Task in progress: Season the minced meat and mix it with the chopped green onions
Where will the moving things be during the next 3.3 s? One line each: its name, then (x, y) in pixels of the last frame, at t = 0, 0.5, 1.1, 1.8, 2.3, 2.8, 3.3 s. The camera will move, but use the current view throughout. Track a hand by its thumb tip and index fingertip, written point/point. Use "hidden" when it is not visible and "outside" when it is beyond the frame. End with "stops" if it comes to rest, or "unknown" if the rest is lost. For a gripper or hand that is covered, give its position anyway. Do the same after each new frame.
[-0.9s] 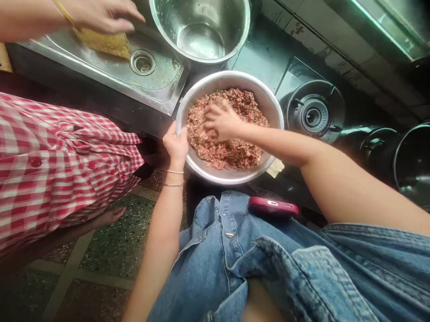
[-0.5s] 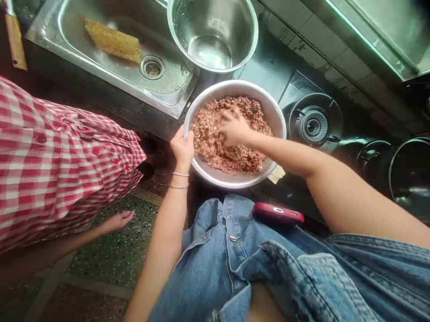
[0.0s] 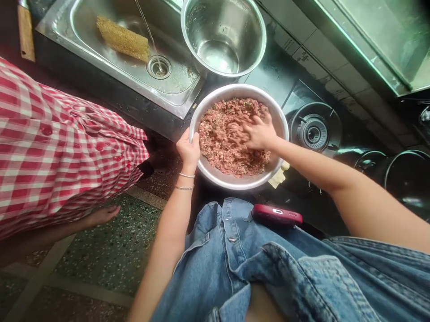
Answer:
minced meat mixed with green onions: (235, 137) (238, 138) (236, 141) (237, 147) stops
right hand: (236, 151)/(231, 137) (240, 162)/(233, 150) (221, 152)/(211, 138) (219, 131)/(208, 122) (220, 172)/(210, 158) (226, 167)/(212, 156) (224, 151)/(212, 136)

